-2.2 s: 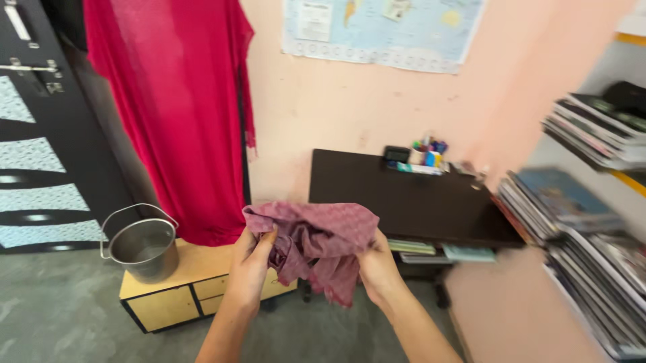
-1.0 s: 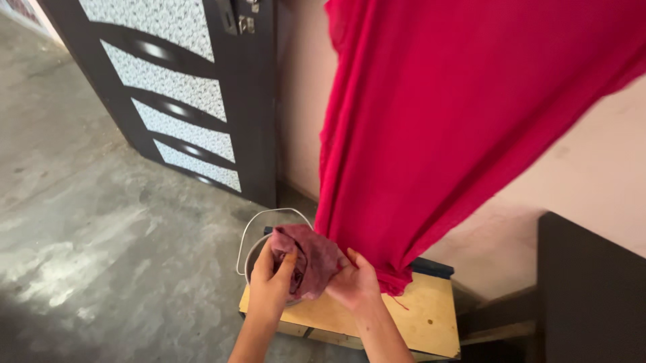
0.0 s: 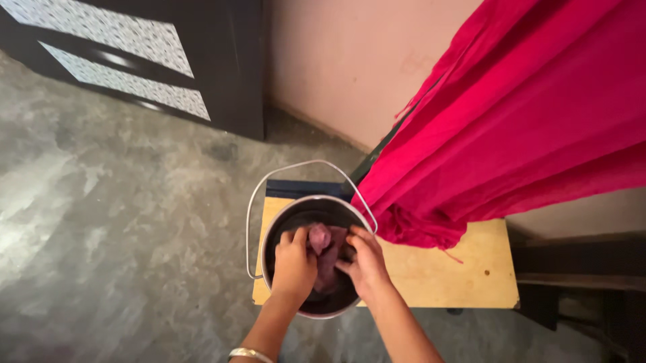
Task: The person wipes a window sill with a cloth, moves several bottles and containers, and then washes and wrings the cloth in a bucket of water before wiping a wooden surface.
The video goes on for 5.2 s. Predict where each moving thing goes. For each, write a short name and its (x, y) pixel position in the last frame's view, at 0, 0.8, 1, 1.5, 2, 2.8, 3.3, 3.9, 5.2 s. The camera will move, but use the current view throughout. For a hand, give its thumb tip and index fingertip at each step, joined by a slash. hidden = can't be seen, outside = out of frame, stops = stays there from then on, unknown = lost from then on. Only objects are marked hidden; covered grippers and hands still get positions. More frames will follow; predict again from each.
mauve cleaning cloth: (326, 254) (315, 248) (323, 257) (329, 252) (334, 255) (314, 242) (318, 250) (307, 272) (326, 250)
left hand: (310, 253)/(308, 225) (307, 253)/(309, 235) (323, 263)/(320, 244) (333, 260)/(321, 249) (314, 250)/(318, 242) (303, 262)/(303, 260) (304, 230)/(302, 229) (298, 242)/(293, 238) (315, 243)/(324, 234)
right hand: (351, 237)/(347, 228) (318, 251)/(318, 243) (328, 259)/(331, 249) (336, 279)/(334, 250) (350, 260)/(348, 241) (306, 274)/(309, 249) (326, 251)/(336, 245) (313, 277)/(306, 267) (340, 225)/(322, 229)

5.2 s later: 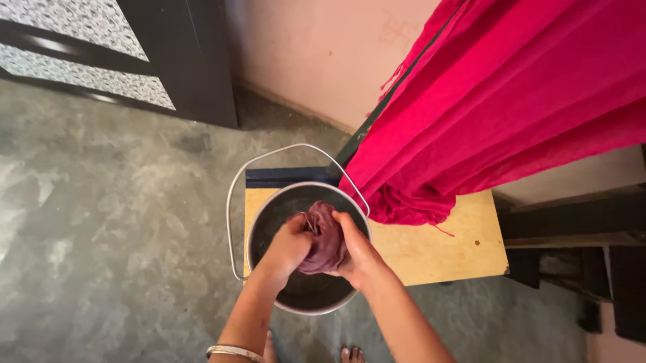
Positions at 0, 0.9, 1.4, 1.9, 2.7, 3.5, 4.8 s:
mauve cleaning cloth: (323, 239) (340, 244) (334, 229) (325, 251) (368, 242) (345, 244) (310, 290)
steel bucket with wire handle: (309, 248) (309, 248) (309, 248) (309, 248) (309, 248) (313, 250) (293, 240)
left hand: (311, 233)/(319, 221) (356, 242)/(340, 229) (305, 218)/(319, 221) (326, 220)/(338, 227) (309, 151)/(291, 129) (245, 175)/(238, 184) (285, 234)/(283, 255)
right hand: (337, 211)/(317, 217) (369, 199)/(330, 212) (327, 220)/(331, 233) (331, 220)/(343, 230) (386, 208)/(394, 181) (363, 215)/(391, 196) (302, 264)/(304, 247)

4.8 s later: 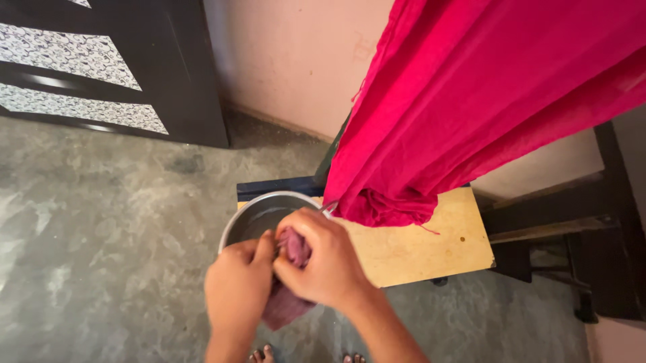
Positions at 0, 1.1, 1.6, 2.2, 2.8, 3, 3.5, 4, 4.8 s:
mauve cleaning cloth: (289, 272) (119, 281) (189, 247) (208, 250) (252, 240) (257, 240) (291, 252) (281, 247) (271, 248)
steel bucket with wire handle: (277, 237) (93, 297) (167, 277) (176, 286) (176, 301) stops
left hand: (268, 232)/(268, 252) (78, 283)/(91, 293) (154, 284)/(159, 289) (167, 303)/(172, 301) (170, 294)/(152, 276) (252, 278)/(242, 245) (274, 271)/(282, 248) (291, 259)/(269, 231) (271, 266)/(252, 243)
right hand: (281, 252)/(281, 237) (112, 250)/(112, 234) (193, 225)/(202, 215) (219, 227)/(228, 226) (265, 227)/(269, 229) (281, 229)/(285, 229) (343, 253)/(335, 246) (289, 264)/(279, 238) (269, 274)/(260, 249)

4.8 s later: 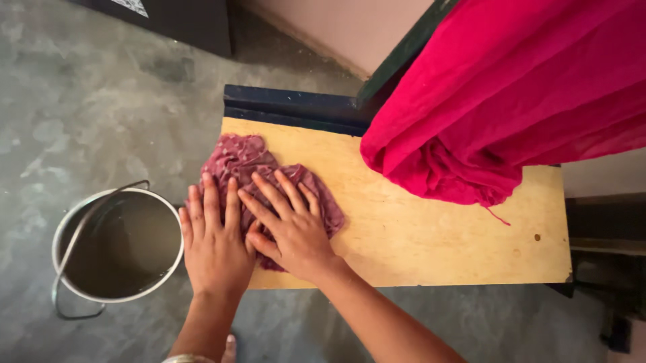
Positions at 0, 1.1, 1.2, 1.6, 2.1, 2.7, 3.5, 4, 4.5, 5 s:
mauve cleaning cloth: (262, 192) (287, 172) (274, 165) (306, 181) (439, 219) (453, 223) (516, 203) (357, 141) (537, 195) (529, 236)
long red fabric drape: (505, 96) (505, 96) (505, 96) (505, 96) (505, 96) (460, 95) (498, 91) (498, 81) (524, 87) (493, 98)
left hand: (257, 220)/(232, 177) (300, 204)/(290, 158) (273, 197)/(264, 151) (329, 224)/(304, 183) (464, 249)/(454, 223) (466, 181)/(473, 173) (542, 141)/(516, 146) (564, 138)/(550, 137) (534, 157)/(518, 149) (497, 163)/(506, 136)
right hand: (251, 232)/(243, 189) (302, 208)/(304, 174) (274, 197)/(275, 168) (333, 224)/(322, 195) (475, 265)/(466, 248) (405, 237)/(410, 203) (464, 170)/(495, 151) (368, 192)/(373, 174) (508, 198)/(523, 172) (496, 245)/(508, 223)

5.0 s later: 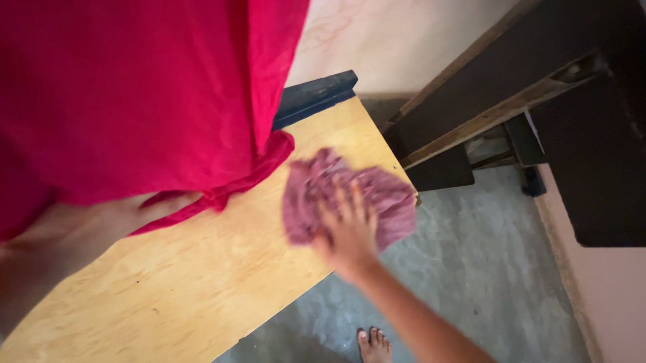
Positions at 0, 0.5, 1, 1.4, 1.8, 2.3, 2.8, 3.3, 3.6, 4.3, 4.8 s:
mauve cleaning cloth: (345, 200) (366, 184) (342, 211) (322, 174) (367, 156) (324, 166) (369, 152) (388, 188) (307, 237) outside outside
long red fabric drape: (146, 106) (146, 108) (163, 111) (152, 99) (163, 94) (99, 81) stops
left hand: (197, 182)/(195, 141) (227, 173)/(223, 164) (267, 174)/(220, 139) (253, 158)/(221, 145) (247, 165)/(222, 150) (318, 197)/(305, 170) (400, 194)/(396, 157) (377, 258)/(379, 220) (270, 325)/(281, 305) outside outside
right hand: (317, 232)/(320, 198) (353, 203)/(348, 172) (318, 254)/(308, 218) (311, 185)/(307, 156) (364, 164)/(373, 134) (285, 182)/(282, 145) (366, 167)/(368, 151) (363, 215)/(375, 184) (263, 300)/(267, 267) outside outside

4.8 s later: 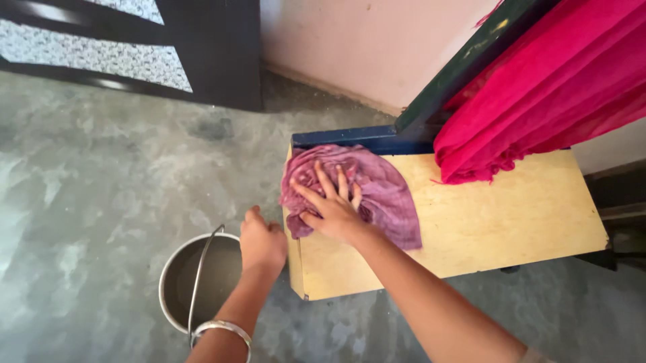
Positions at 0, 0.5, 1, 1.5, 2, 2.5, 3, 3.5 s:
mauve cleaning cloth: (348, 194) (342, 238) (458, 354) (589, 360) (550, 352) (307, 333) (254, 282) (191, 269)
left hand: (272, 218)/(253, 202) (317, 278)/(284, 274) (409, 310)/(391, 285) outside/(537, 328) outside/(490, 327) (266, 336)/(247, 310) (234, 299)/(232, 274) (161, 288)/(148, 265)
right hand: (303, 220)/(292, 186) (326, 283)/(330, 289) (449, 333)/(441, 338) outside/(610, 322) (643, 354)/(624, 316) (374, 289)/(348, 264) (229, 282)/(220, 252) (204, 268)/(200, 242)

